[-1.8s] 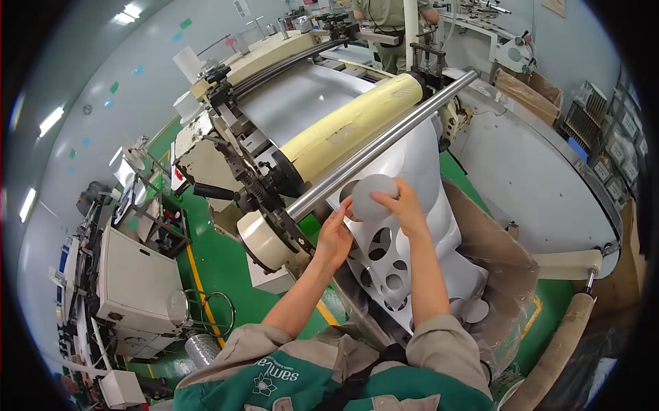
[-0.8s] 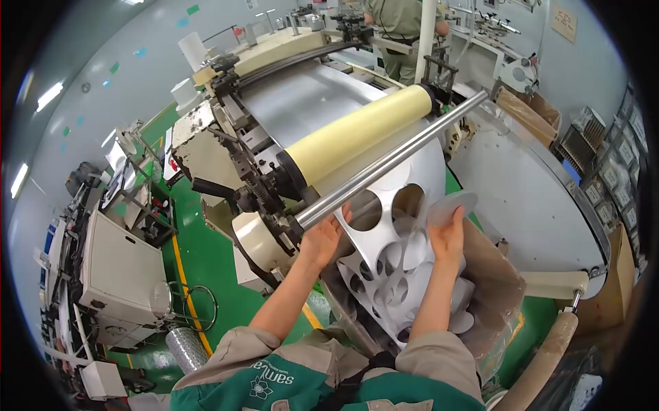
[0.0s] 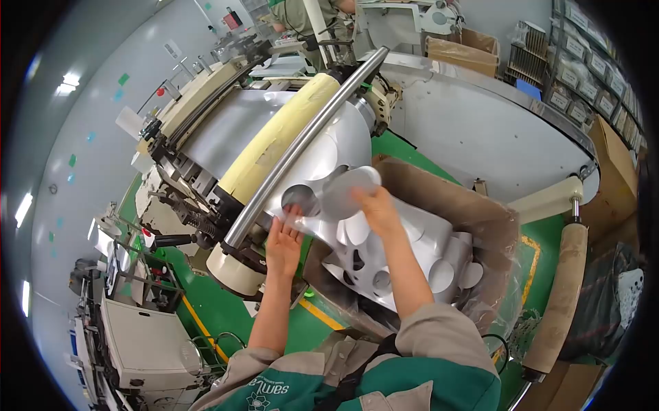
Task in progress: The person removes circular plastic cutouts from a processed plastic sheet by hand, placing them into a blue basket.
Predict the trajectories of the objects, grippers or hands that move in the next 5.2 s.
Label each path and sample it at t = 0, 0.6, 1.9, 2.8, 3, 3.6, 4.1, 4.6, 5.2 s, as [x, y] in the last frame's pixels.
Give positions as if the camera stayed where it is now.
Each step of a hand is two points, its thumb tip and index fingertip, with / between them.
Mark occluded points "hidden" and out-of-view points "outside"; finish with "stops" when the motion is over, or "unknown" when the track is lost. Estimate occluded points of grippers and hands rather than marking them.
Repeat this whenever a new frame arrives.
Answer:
perforated white plastic sheet: [329, 180] [326, 170] [320, 198] [327, 190] [341, 196] [363, 187] [351, 221] [350, 225] [346, 224]
stack of white plastic discs: [350, 192] [322, 210] [347, 192] [367, 234] [405, 288] outside hidden hidden hidden
stack of white plastic discs: hidden hidden hidden hidden hidden hidden hidden [441, 241] [349, 196]
left hand: [274, 218]/[289, 207] [302, 226]/[313, 219] [262, 209]/[273, 196] [268, 201]/[283, 195] [274, 195]/[286, 189] [291, 180]/[295, 174] [365, 260]/[368, 257] [309, 228]/[315, 223] [295, 218]/[302, 214]
right hand: [354, 193]/[350, 186] [317, 209]/[317, 197] [349, 187]/[347, 177] [370, 232]/[373, 218] [411, 292]/[416, 279] outside [424, 358]/[444, 346] [441, 248]/[443, 234] [357, 195]/[358, 184]

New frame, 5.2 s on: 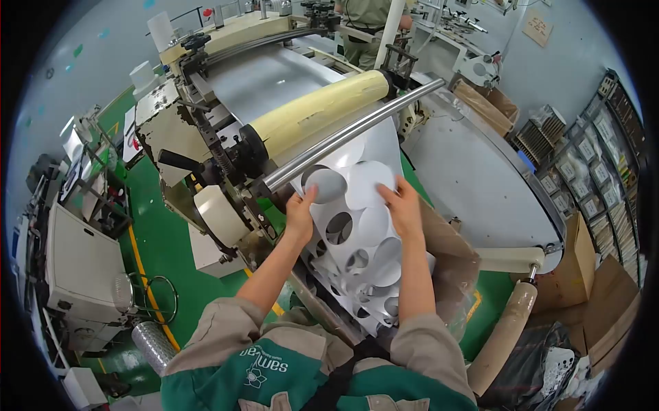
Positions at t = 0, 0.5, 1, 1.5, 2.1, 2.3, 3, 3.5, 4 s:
perforated white plastic sheet: [355, 211] [340, 205] [342, 191] [346, 215] [365, 178] [373, 184] [338, 184] [350, 185] [352, 197]
stack of white plastic discs: [371, 187] [349, 173] [393, 167] [340, 185] [344, 167] [335, 181] [366, 175] [389, 177] [345, 169]
left hand: [311, 187]/[317, 186] [301, 175]/[307, 169] [283, 164]/[294, 157] [318, 196]/[334, 195] [293, 165]/[310, 161] [309, 193]/[320, 186] [295, 169]/[310, 162] [288, 168]/[304, 163] [304, 175]/[319, 169]
right hand: [380, 190]/[380, 180] [354, 179]/[355, 167] [397, 170]/[394, 160] [348, 184]/[345, 178] [346, 170]/[353, 155] [332, 181]/[335, 167] [370, 175]/[371, 166] [393, 177]/[387, 168] [346, 171]/[350, 165]

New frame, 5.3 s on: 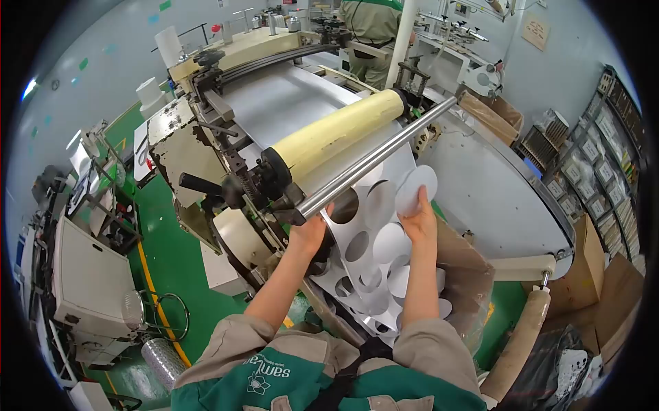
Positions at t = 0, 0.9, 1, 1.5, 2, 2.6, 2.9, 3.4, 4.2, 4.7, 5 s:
perforated white plastic sheet: [366, 211] [376, 211] [375, 211] [368, 230] [364, 227] [366, 206] [361, 227] [365, 204] [354, 210] [364, 229] [368, 215]
stack of white plastic discs: [416, 190] [426, 199] [414, 198] [360, 203] [367, 191] [398, 185] [375, 194] [410, 189] [407, 189] [356, 201] [402, 198]
left hand: [304, 198]/[315, 189] [312, 194]/[327, 188] [324, 196]/[340, 193] [319, 203]/[332, 197] [317, 195]/[330, 186] [306, 185]/[321, 176] [319, 196]/[329, 187] [309, 193]/[319, 184] [303, 187]/[316, 185] [331, 207]/[338, 200] [327, 214]/[320, 204]
right hand: [421, 187]/[414, 181] [433, 198]/[424, 192] [421, 196]/[413, 190] [365, 205]/[368, 193] [369, 187]/[369, 175] [406, 185]/[401, 176] [378, 191]/[375, 184] [417, 189]/[411, 182] [415, 187]/[407, 179] [356, 194]/[356, 186] [397, 206]/[408, 191]

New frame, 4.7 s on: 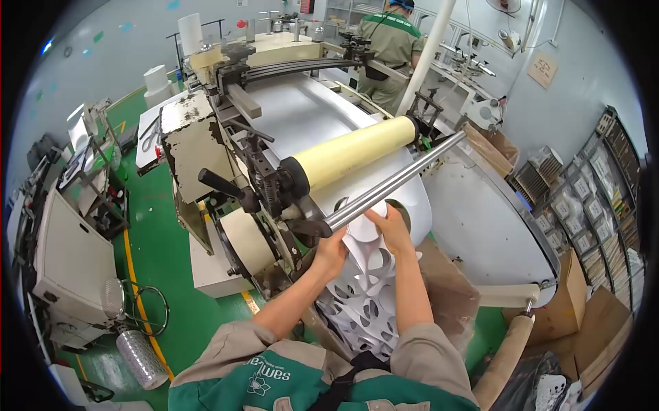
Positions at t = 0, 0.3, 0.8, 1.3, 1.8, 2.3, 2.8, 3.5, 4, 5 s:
perforated white plastic sheet: [371, 247] [373, 233] [411, 229] [390, 243] [412, 252] [399, 221] [386, 240] [369, 240] [365, 232] [365, 245]
stack of white plastic discs: [366, 219] [403, 220] [370, 211] [417, 225] [389, 231] [376, 247] [433, 261] [398, 231] [402, 218] [372, 213]
left hand: [341, 222]/[348, 217] [334, 229]/[327, 218] [336, 207]/[344, 207] [357, 223]/[367, 228] [352, 232]/[363, 243] [368, 263]/[370, 249] [350, 230]/[351, 225] [342, 222]/[344, 218] [328, 203]/[331, 201] [333, 207]/[338, 200]
right hand: [368, 213]/[367, 205] [399, 227]/[410, 215] [374, 215]/[380, 202] [431, 229]/[423, 218] [380, 238]/[392, 219] [382, 246]/[384, 232] [442, 258]/[447, 245] [404, 231]/[400, 222] [408, 218]/[408, 207] [376, 202]/[375, 196]

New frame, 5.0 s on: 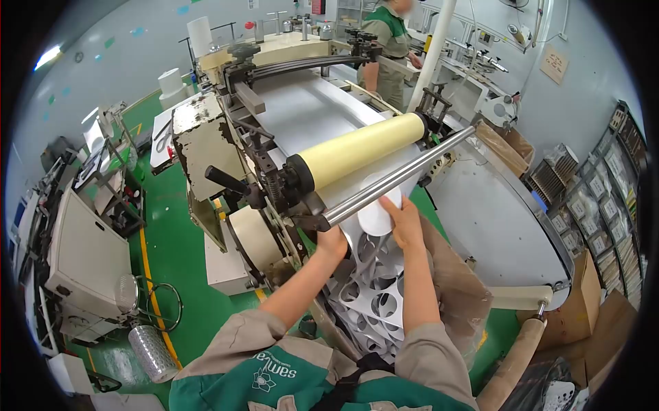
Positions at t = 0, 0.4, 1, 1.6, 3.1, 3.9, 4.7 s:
perforated white plastic sheet: [371, 241] [376, 228] [372, 242] [386, 225] [398, 252] [385, 243] [403, 210]
stack of white plastic discs: [379, 210] [420, 221] [371, 217] [434, 248] outside hidden hidden
stack of white plastic discs: hidden hidden hidden hidden hidden [423, 244] [380, 221]
left hand: [339, 203]/[344, 196] [330, 209]/[336, 204] [349, 222]/[352, 217] [338, 207]/[340, 199] [354, 225]/[357, 217] [355, 225]/[353, 217] [349, 218]/[359, 215]
right hand: [382, 199]/[382, 193] [430, 223]/[421, 215] [372, 217]/[371, 208] [444, 248]/[441, 238] outside [428, 240]/[427, 233] [383, 218]/[382, 211]

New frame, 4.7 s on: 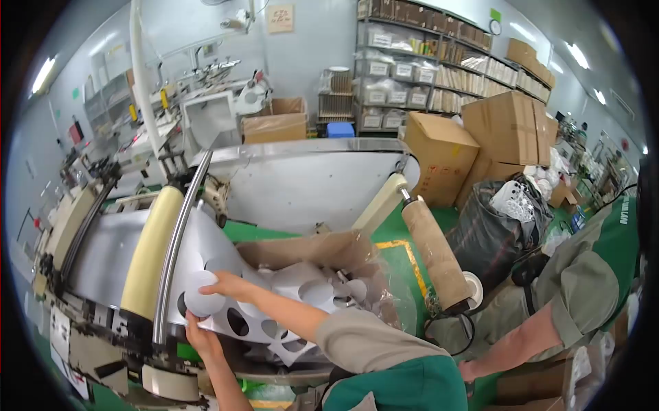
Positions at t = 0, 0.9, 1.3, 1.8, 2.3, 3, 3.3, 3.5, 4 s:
perforated white plastic sheet: [211, 267] [227, 323] [197, 300] [201, 300] [216, 306] [217, 300] [220, 314] [210, 299] [217, 307]
stack of white plastic discs: [204, 293] [206, 298] [205, 272] [230, 265] [196, 295] [195, 275] [199, 298] [229, 265] [192, 290]
left hand: [187, 313]/[192, 303] [179, 310]/[183, 301] [163, 312]/[168, 304] [168, 318]/[171, 309] [188, 315]/[187, 308] [187, 317]/[187, 312] [190, 317]/[193, 307] [173, 321]/[175, 312] [180, 315]/[182, 309]
right hand: [201, 290]/[200, 285] [206, 298]/[201, 286] [204, 269]/[201, 261] [231, 261]/[229, 253] [191, 290]/[190, 283] [190, 269]/[188, 262] [194, 292]/[189, 282] [229, 260]/[229, 252] [188, 287]/[184, 280]

